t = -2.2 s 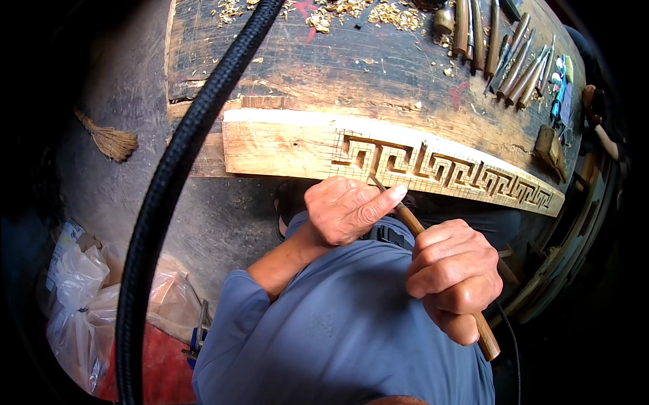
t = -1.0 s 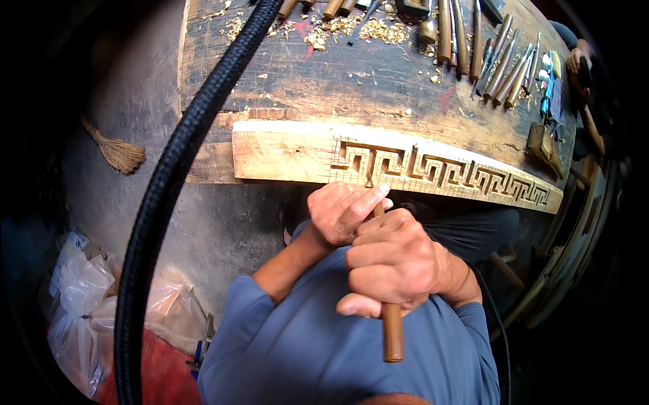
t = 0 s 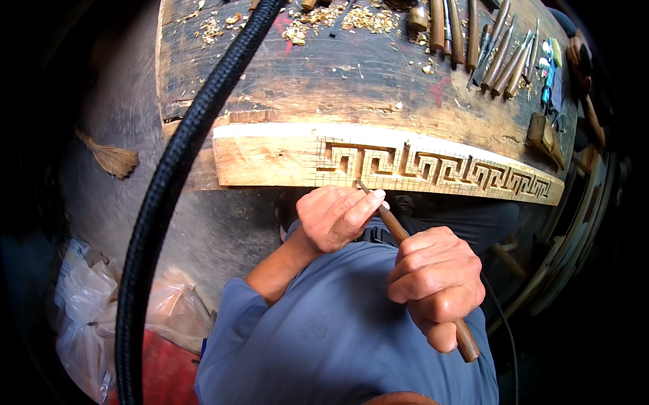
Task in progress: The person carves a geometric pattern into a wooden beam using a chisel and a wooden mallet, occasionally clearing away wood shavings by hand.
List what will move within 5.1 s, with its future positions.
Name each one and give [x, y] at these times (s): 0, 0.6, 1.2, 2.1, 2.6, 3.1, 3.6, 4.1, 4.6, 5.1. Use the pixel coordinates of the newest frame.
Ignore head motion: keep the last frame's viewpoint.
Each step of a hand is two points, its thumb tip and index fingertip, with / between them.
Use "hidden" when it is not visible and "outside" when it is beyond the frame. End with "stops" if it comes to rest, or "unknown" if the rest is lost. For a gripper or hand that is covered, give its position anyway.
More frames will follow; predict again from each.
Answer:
long wooden-handled chisel: [416, 257] [400, 265] [453, 280] [509, 268] [475, 268] [462, 265] [449, 265] [449, 262] [450, 260] [471, 261]
left hand: [373, 200]/[382, 191] [377, 206]/[374, 191] [390, 222]/[401, 217] [411, 216]/[411, 209] [446, 216]/[466, 208] [441, 216]/[461, 207] [432, 210]/[453, 205] [435, 210]/[454, 201] [437, 208]/[453, 200] [443, 202]/[465, 191]
right hand: [442, 348]/[423, 302] [378, 355]/[393, 291] [403, 364]/[431, 310] [550, 323]/[509, 300] [476, 351]/[472, 304] [448, 349]/[454, 303] [413, 337]/[445, 301] [416, 339]/[445, 293] [418, 337]/[448, 291] [448, 313]/[469, 282]

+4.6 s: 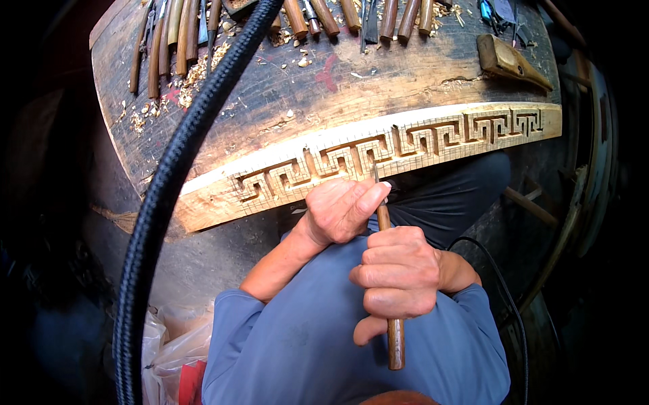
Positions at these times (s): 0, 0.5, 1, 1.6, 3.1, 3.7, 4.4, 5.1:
long wooden-handled chisel: [389, 253] [411, 252] [418, 252] [423, 252] [394, 230] [380, 222] [359, 231] [368, 235]
left hand: [378, 196]/[387, 183] [381, 188]/[395, 170] [385, 193]/[397, 185] [390, 185]/[404, 179] [360, 187]/[367, 163] [365, 186]/[358, 164] [372, 196]/[354, 174] [365, 205]/[357, 175]
right hand: [348, 343]/[388, 289] [363, 321]/[401, 279] [394, 348]/[415, 291] [399, 357]/[424, 287] [411, 355]/[406, 276] [385, 330]/[377, 266] [320, 336]/[340, 265] [347, 362]/[364, 291]

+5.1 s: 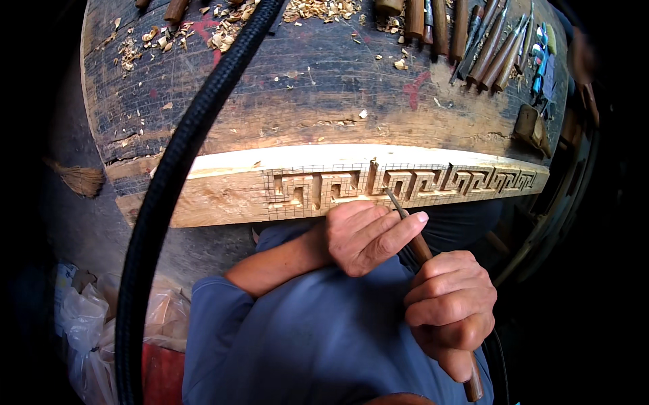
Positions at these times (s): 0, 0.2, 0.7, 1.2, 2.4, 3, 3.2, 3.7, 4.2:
long wooden-handled chisel: [436, 278] [443, 275] [438, 267] [463, 294] [593, 96] [503, 0] [541, 46] [488, 245] [440, 261]
carved wooden beam: [414, 179] [414, 179] [414, 179] [414, 179] [414, 179] [433, 166] [432, 170] [392, 151] [378, 161]
left hand: [403, 233]/[420, 211] [402, 225]/[419, 205] [408, 219]/[415, 200] [402, 229]/[418, 219] [426, 193]/[442, 155] [430, 194]/[447, 134] [428, 195]/[441, 132] [383, 187]/[394, 161] [408, 211]/[427, 206]
right hand: [457, 387]/[433, 327] [473, 378]/[439, 320] [450, 367]/[430, 305] [502, 385]/[472, 342] unknown

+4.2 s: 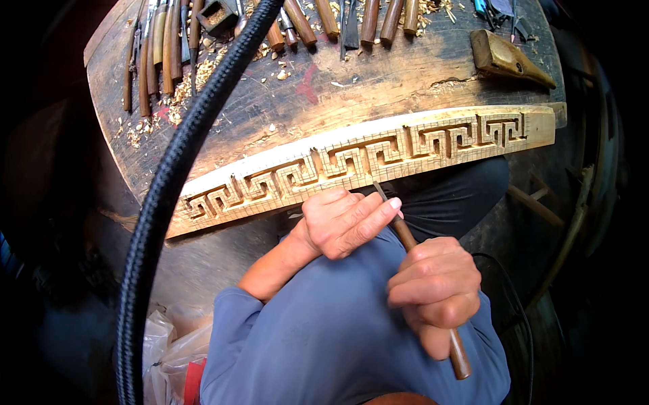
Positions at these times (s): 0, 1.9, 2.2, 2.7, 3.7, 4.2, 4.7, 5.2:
long wooden-handled chisel: [424, 268] [402, 273] [398, 269] [384, 271] [397, 282] [388, 275] [367, 266] [430, 267]
left hand: [389, 215]/[395, 199] [372, 222]/[380, 205] [372, 219]/[378, 204] [366, 211]/[374, 200] [366, 227]/[378, 210] [359, 218]/[370, 205] [358, 224]/[366, 208] [379, 224]/[391, 211]
right hand: [414, 368]/[417, 305] [398, 374]/[400, 315] [402, 365]/[396, 308] [367, 358]/[376, 301] [391, 378]/[392, 321] [380, 364]/[379, 308] [329, 347]/[354, 302] [468, 369]/[443, 313]

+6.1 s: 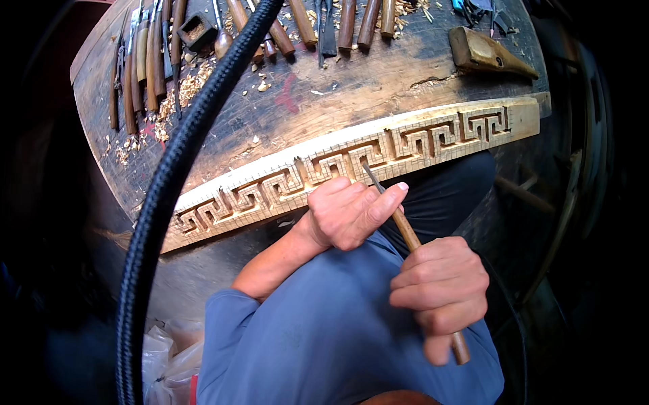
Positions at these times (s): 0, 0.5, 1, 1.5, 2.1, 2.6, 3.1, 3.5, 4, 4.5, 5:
long wooden-handled chisel: [420, 253] [424, 249] [418, 246] [419, 245] [417, 243] [418, 242] [410, 245] [419, 234] [438, 218] [444, 234] [444, 225]
left hand: [395, 201]/[400, 182] [386, 194]/[399, 182] [370, 191]/[393, 178] [368, 193]/[391, 178] [372, 192]/[391, 178] [375, 190]/[392, 175] [375, 190]/[389, 175] [378, 189]/[389, 170] [381, 179]/[388, 155] [383, 191]/[398, 175] [383, 186]/[395, 170]
right hand: [432, 368]/[429, 307] [441, 372]/[432, 305] [434, 371]/[424, 298] [437, 372]/[428, 294] [450, 360]/[423, 294] [437, 363]/[429, 292] [413, 373]/[411, 293] [462, 333]/[418, 270] [456, 238]/[431, 248] [516, 322]/[461, 282] [524, 292]/[467, 267]

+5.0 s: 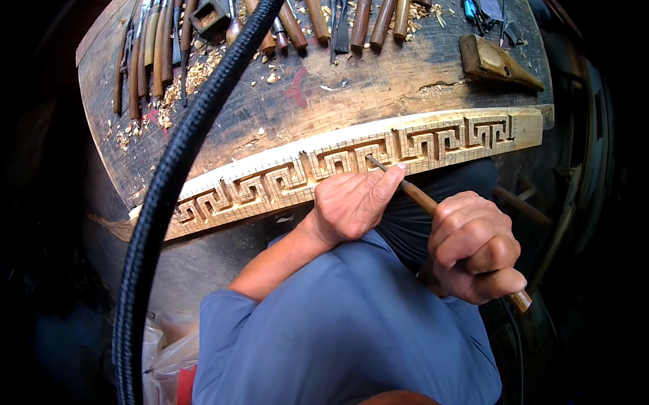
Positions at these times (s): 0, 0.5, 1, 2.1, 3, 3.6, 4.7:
long wooden-handled chisel: [448, 221] [450, 216] [457, 205] [413, 178] [441, 216] [452, 177] [425, 249]
wooden mallet: [496, 63] [496, 63] [496, 63] [496, 63] hidden hidden [574, 289]
left hand: [386, 179]/[399, 162] [387, 177]/[399, 159] [391, 174]/[398, 150] [386, 165]/[389, 151] [395, 178]/[402, 165] [406, 164]/[400, 148] [411, 200]/[400, 189]
right hand: [527, 294]/[470, 265] [535, 284]/[473, 258] [520, 235]/[466, 239] [566, 283]/[550, 142] unknown

